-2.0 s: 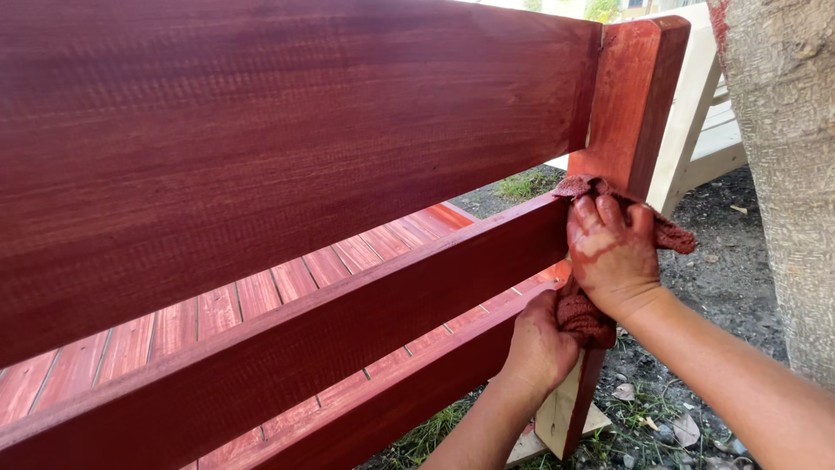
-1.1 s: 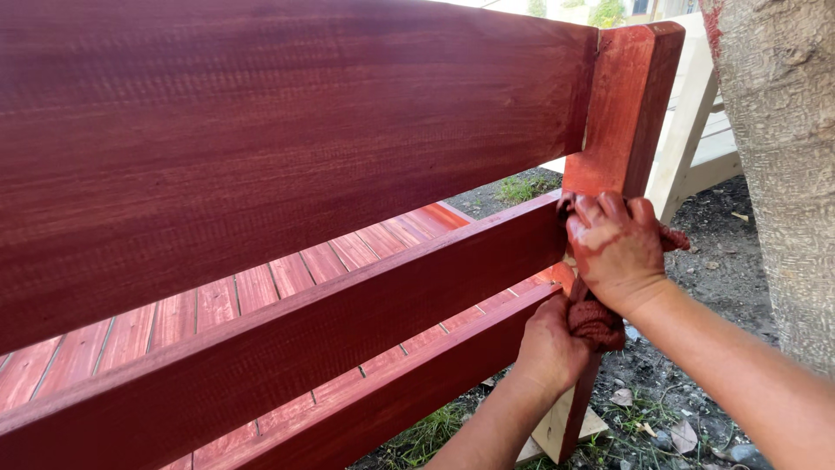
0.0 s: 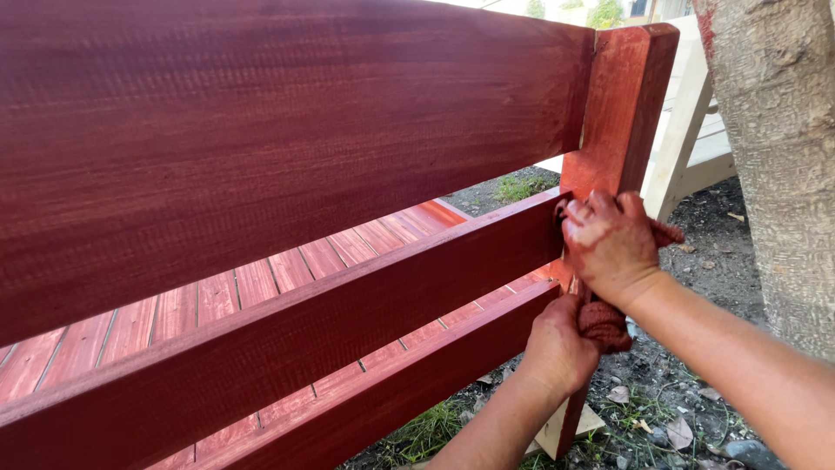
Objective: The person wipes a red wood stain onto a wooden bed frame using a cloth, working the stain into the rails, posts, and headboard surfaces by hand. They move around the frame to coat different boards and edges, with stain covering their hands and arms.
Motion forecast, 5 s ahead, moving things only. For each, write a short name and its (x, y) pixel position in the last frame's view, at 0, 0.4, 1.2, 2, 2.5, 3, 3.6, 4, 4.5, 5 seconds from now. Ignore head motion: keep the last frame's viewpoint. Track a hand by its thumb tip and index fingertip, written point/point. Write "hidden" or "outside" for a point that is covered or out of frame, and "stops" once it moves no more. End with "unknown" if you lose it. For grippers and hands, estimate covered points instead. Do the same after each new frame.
red-stained cloth rag: (601, 320) (583, 359) (633, 216) (582, 280) (563, 380) (573, 376) (576, 364) (565, 371) (561, 381) (582, 360)
left hand: (623, 328)/(613, 299) (584, 366)/(569, 350) (620, 240)/(628, 208) (574, 306)/(579, 285) (558, 392)/(561, 374) (571, 386)/(573, 371) (564, 372)/(563, 347) (554, 382)/(550, 369) (554, 392)/(545, 379) (577, 371)/(565, 353)
right hand: (569, 234)/(572, 228) (565, 293)/(564, 283) (604, 94)/(610, 103) (582, 213)/(578, 196) (563, 326)/(557, 299) (575, 327)/(566, 301) (572, 313)/(563, 290) (566, 314)/(563, 304) (562, 329)/(559, 310) (570, 294)/(564, 277)

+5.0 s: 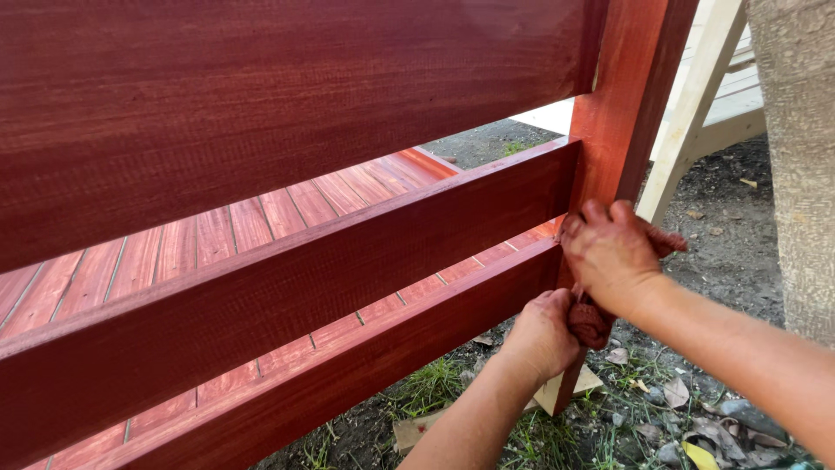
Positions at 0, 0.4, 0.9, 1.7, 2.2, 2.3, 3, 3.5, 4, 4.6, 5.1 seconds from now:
red-stained cloth rag: (590, 320) (561, 346) (562, 345) (571, 319) (561, 354) (558, 359) (557, 342) (566, 331) (543, 351) (548, 345) (547, 324)
left hand: (585, 331)/(573, 313) (555, 355)/(549, 338) (539, 327)/(533, 312) (544, 306)/(539, 305) (551, 327)/(541, 319) (549, 337)/(541, 330) (546, 324)/(533, 313) (554, 319)/(539, 310) (533, 337)/(515, 325) (530, 309)/(526, 306) (542, 278)/(544, 268)
right hand: (582, 253)/(576, 235) (558, 290)/(560, 278) (591, 315)/(577, 312) (569, 261)/(560, 251) (560, 299)/(562, 295) (560, 302)/(560, 299) (564, 288)/(564, 282) (569, 268)/(568, 255) (556, 292)/(554, 288) (555, 293)/(554, 289) (566, 325)/(551, 329)

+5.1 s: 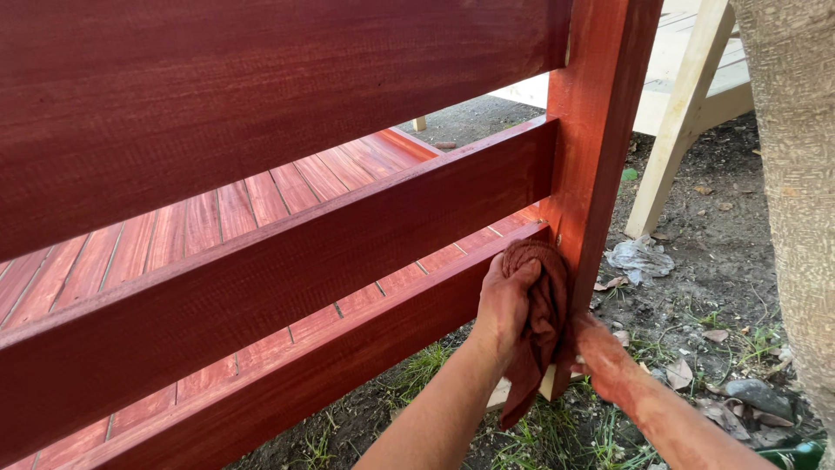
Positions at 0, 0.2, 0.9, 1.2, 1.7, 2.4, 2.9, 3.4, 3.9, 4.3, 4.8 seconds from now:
red-stained cloth rag: (541, 311) (540, 305) (570, 202) (589, 92) (580, 83) (574, 203) (554, 284) (542, 328) (541, 361) (534, 369) (526, 369)
left hand: (533, 265)/(535, 253) (529, 254)/(530, 241) (535, 223)/(513, 183) (570, 182)/(544, 131) (573, 151)/(546, 104) (555, 241)/(543, 206) (533, 302)/(527, 280) (526, 343)/(515, 320) (531, 367)/(519, 345) (528, 372)/(517, 350) (514, 370)/(502, 348)
right hand: (563, 311)/(549, 316) (551, 312)/(527, 338) (600, 162)/(586, 153) outside unknown

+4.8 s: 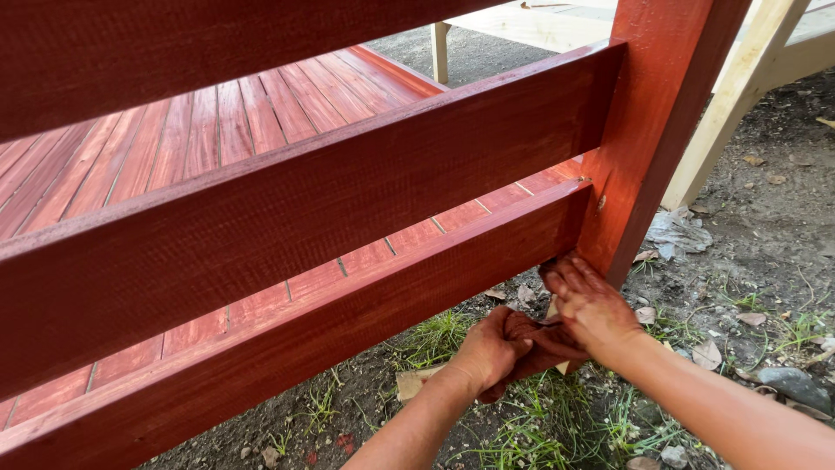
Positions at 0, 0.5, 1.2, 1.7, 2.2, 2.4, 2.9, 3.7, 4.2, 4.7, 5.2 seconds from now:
red-stained cloth rag: (544, 343) (540, 354) (535, 356) (527, 363) (512, 382) (507, 383) (512, 362) (532, 355) (516, 381) (499, 388) (493, 382)
left hand: (531, 343)/(519, 320) (529, 357)/(518, 336) (513, 372)/(507, 349) (488, 388)/(488, 370) (483, 404)/(486, 385) (479, 406)/(482, 388) (473, 381)/(480, 363) (492, 372)/(497, 353) (483, 392)/(490, 379) (469, 406)/(473, 388) (471, 405)/(472, 383)
right hand: (566, 319)/(561, 291) (556, 328)/(544, 299) (550, 326)/(537, 310) (553, 343)/(537, 314) (524, 364)/(514, 342) (518, 361)/(507, 339) (529, 339)/(522, 328) (565, 339)/(546, 310) (531, 360)/(520, 338) (514, 364)/(493, 337) (505, 362)/(490, 328)

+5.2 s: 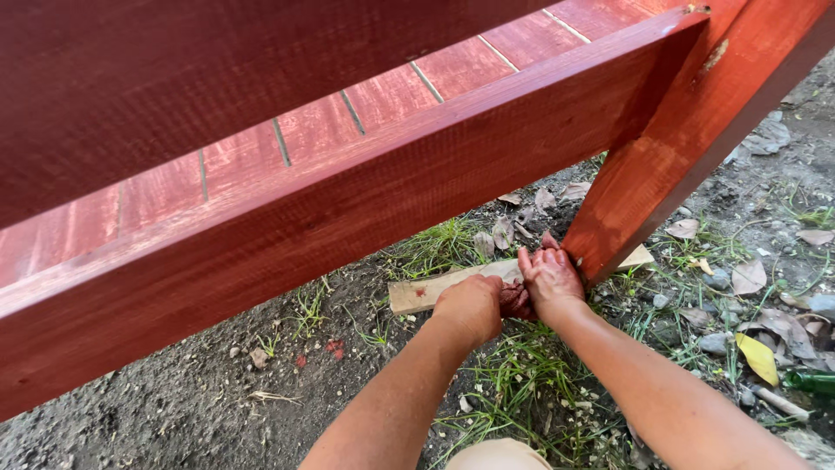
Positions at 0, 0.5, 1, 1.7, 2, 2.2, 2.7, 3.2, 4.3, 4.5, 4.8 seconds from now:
red-stained cloth rag: (517, 299) (539, 315) (576, 278) (577, 264) (549, 297) (540, 304) (511, 306) (518, 304) (532, 297) (526, 280) (519, 278)
left hand: (490, 323)/(494, 299) (505, 326)/(511, 309) (523, 280)/(524, 261) (517, 261)/(521, 247) (505, 296)/(509, 284) (501, 306)/(503, 294) (475, 314)/(478, 297) (488, 317)/(489, 297) (511, 296)/(501, 278) (535, 300)/(505, 242) (517, 294)/(493, 230)
right hand: (533, 277)/(519, 239) (560, 299)/(551, 289) (626, 253)/(598, 229) (638, 240)/(623, 200) (586, 277)/(580, 249) (568, 282)/(565, 262) (534, 270)/(531, 250) (547, 275)/(546, 260) (563, 287)/(559, 269) (544, 267)/(532, 254) (538, 265)/(516, 258)

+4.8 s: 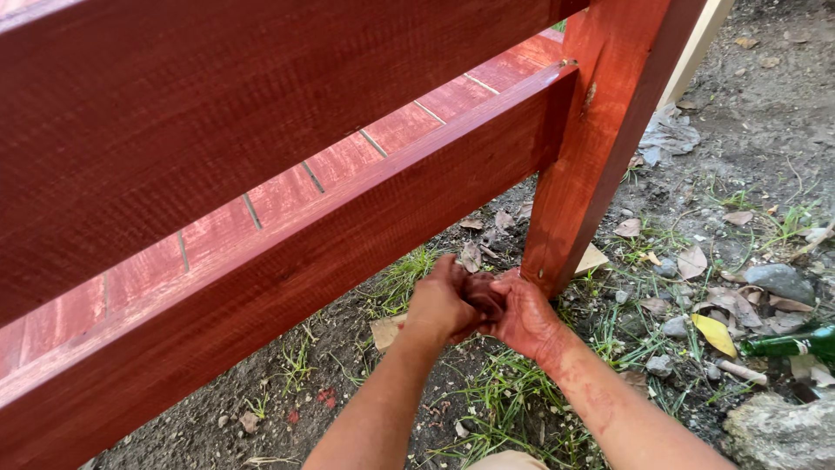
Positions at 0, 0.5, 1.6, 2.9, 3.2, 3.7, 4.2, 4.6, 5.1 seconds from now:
red-stained cloth rag: (480, 298) (458, 306) (467, 302) (514, 291) (528, 302) (534, 312) (522, 294) (531, 296) (530, 293)
left hand: (481, 313)/(451, 257) (439, 298)/(415, 275) (456, 308)/(432, 284) (500, 316)/(497, 279) (525, 314)/(508, 288) (538, 325)/(516, 288) (514, 331)/(507, 286) (519, 331)/(505, 282) (516, 325)/(506, 278)
right hand: (494, 283)/(474, 280) (488, 338)/(481, 331) (524, 286)/(508, 285) (516, 254)/(510, 252) (532, 266)/(524, 260) (539, 282)/(527, 275) (524, 258)/(515, 254) (535, 266)/(533, 256) (533, 265)/(532, 255)

